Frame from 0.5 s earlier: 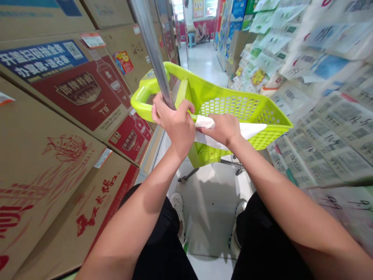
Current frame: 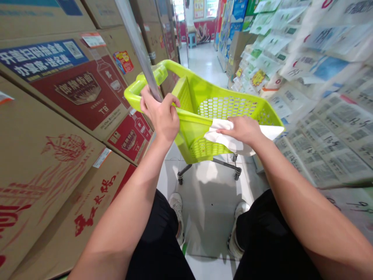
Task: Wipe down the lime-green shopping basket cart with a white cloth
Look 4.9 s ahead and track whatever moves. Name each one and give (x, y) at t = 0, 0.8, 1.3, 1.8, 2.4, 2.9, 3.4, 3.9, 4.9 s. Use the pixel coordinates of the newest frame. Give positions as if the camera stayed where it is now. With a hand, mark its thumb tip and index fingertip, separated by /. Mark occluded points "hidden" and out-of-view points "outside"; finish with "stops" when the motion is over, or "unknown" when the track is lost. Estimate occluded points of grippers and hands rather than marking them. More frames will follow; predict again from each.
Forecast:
lime-green shopping basket cart: (205, 111) (205, 110) (208, 110) (207, 108) (211, 106) (205, 112) (211, 107) (202, 111) (206, 112)
white cloth: (236, 136) (235, 135) (226, 132) (222, 133) (213, 130) (240, 136) (212, 131) (236, 136) (228, 138)
left hand: (177, 101)/(178, 105) (174, 101)/(177, 103) (175, 102)/(177, 103) (176, 102)/(179, 103) (180, 102)/(183, 103) (171, 101)/(172, 92) (170, 104)/(169, 91) (167, 99)/(166, 91) (163, 104)/(166, 93)
right hand: (215, 132)/(227, 127) (216, 130)/(226, 127) (209, 126)/(213, 124) (204, 125)/(211, 123) (194, 127)/(204, 120) (232, 120)/(235, 129) (200, 119)/(199, 112) (230, 122)/(233, 128) (224, 122)/(232, 135)

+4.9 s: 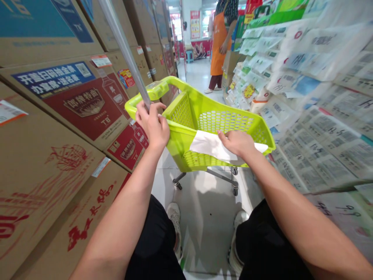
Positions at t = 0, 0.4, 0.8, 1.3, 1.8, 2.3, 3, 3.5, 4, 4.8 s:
white cloth: (221, 147) (206, 143) (215, 145) (201, 140) (235, 141) (201, 140) (202, 140) (227, 143) (198, 139) (202, 139)
left hand: (162, 117)/(164, 108) (170, 121)/(172, 114) (159, 117)/(160, 114) (169, 124)/(168, 114) (162, 119)/(159, 110) (168, 123)/(166, 113) (169, 123)/(170, 114) (160, 119)/(164, 113) (167, 121)/(171, 117) (163, 119)/(167, 113)
right hand: (217, 132)/(226, 144) (203, 129)/(206, 137) (212, 131)/(219, 142) (194, 126)/(196, 134) (234, 129)/(237, 136) (194, 126)/(200, 135) (193, 127)/(198, 134) (224, 129)/(229, 136) (193, 128)/(200, 132) (199, 128)/(202, 134)

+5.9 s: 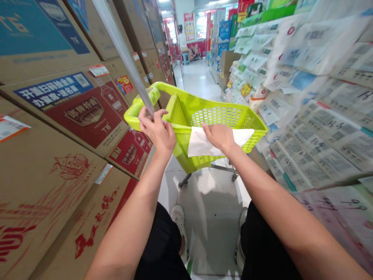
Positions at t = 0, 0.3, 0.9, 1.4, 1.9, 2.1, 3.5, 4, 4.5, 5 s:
lime-green shopping basket cart: (198, 123) (196, 126) (199, 124) (201, 122) (196, 123) (201, 121) (189, 131) (186, 132) (193, 131) (199, 131)
white cloth: (213, 142) (235, 142) (231, 142) (212, 143) (231, 140) (213, 141) (226, 133) (254, 126) (215, 135) (229, 138)
left hand: (166, 124)/(165, 113) (167, 126)/(168, 116) (167, 124)/(169, 118) (172, 128)/(174, 121) (164, 122)/(166, 116) (170, 124)/(171, 117) (153, 119)/(154, 110) (165, 120)/(172, 120) (184, 120)/(176, 126) (185, 123)/(176, 134)
right hand: (203, 125)/(210, 135) (224, 128)/(226, 133) (219, 127)/(223, 133) (198, 127)/(205, 137) (219, 125)/(224, 134) (197, 129)/(203, 132) (213, 136)/(210, 122) (267, 96)/(252, 109) (222, 117)/(218, 118) (231, 112)/(238, 127)

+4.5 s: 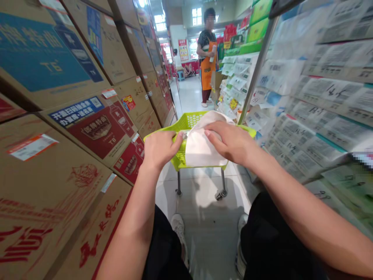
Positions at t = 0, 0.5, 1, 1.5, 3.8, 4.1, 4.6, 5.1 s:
lime-green shopping basket cart: (189, 140) (194, 140) (196, 139) (195, 140) (197, 142) (198, 141) (197, 140) (203, 140)
white cloth: (205, 142) (217, 145) (217, 142) (214, 141) hidden (209, 152) (213, 147) (245, 140)
left hand: (182, 132)/(176, 137) (183, 134)/(176, 143) (179, 134)/(174, 141) (178, 135)/(174, 141) (187, 133)/(185, 143) (188, 133)/(188, 142) (189, 134)/(187, 135) (188, 147)/(195, 141)
right hand: (208, 130)/(207, 131) (216, 126)/(224, 136) (221, 137)/(224, 134) (219, 133)/(224, 135) unknown

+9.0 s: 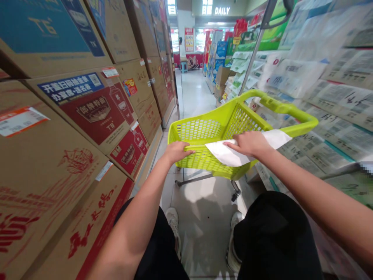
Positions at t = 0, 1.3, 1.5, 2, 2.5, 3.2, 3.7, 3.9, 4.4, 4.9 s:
lime-green shopping basket cart: (224, 137) (226, 134) (224, 135) (229, 135) (230, 134) (231, 136) (226, 137) (232, 137) stops
white cloth: (242, 149) (222, 150) (256, 144) (211, 153) (240, 150) (247, 151) (265, 145) (223, 155) (261, 144) (259, 146)
left hand: (196, 152)/(189, 150) (190, 156)/(184, 152) (188, 155)/(182, 152) (193, 155)/(188, 154) (198, 159)/(192, 154) (202, 160)/(194, 155) (197, 160)/(190, 155) (202, 159)/(196, 156) (202, 160)/(195, 154) (199, 162)/(192, 155)
right hand: (225, 144)/(237, 144) (209, 146)/(216, 147) (240, 136)/(247, 140) (198, 148)/(203, 150) (220, 143)/(225, 148) (226, 144)/(230, 148) (245, 140)/(249, 144) (208, 151)/(212, 153) (239, 140)/(245, 144) (243, 141)/(247, 145)

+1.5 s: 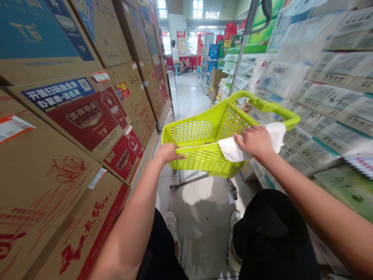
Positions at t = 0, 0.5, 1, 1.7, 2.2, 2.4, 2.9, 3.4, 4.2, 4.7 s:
lime-green shopping basket cart: (219, 136) (224, 135) (225, 135) (225, 136) (221, 138) (227, 137) (223, 136) (225, 137) (225, 137) (222, 137)
white cloth: (249, 143) (207, 154) (235, 150) (241, 150) (258, 144) (218, 155) (254, 143) (252, 145) (248, 146) (254, 146)
left hand: (184, 157)/(178, 155) (189, 157)/(184, 156) (194, 160)/(188, 156) (198, 162)/(190, 157) (193, 161)/(186, 157) (198, 160)/(192, 158) (198, 162)/(191, 156) (195, 164)/(188, 157) (193, 161)/(187, 156) (190, 160)/(184, 156)
right hand: (234, 136)/(241, 139) (193, 150)/(198, 152) (215, 144)/(220, 149) (221, 145)/(225, 148) (239, 140)/(242, 143) (203, 153)/(208, 154) (233, 140)/(239, 144) (237, 141)/(241, 145) (229, 141)/(230, 144) (240, 140)/(243, 142)

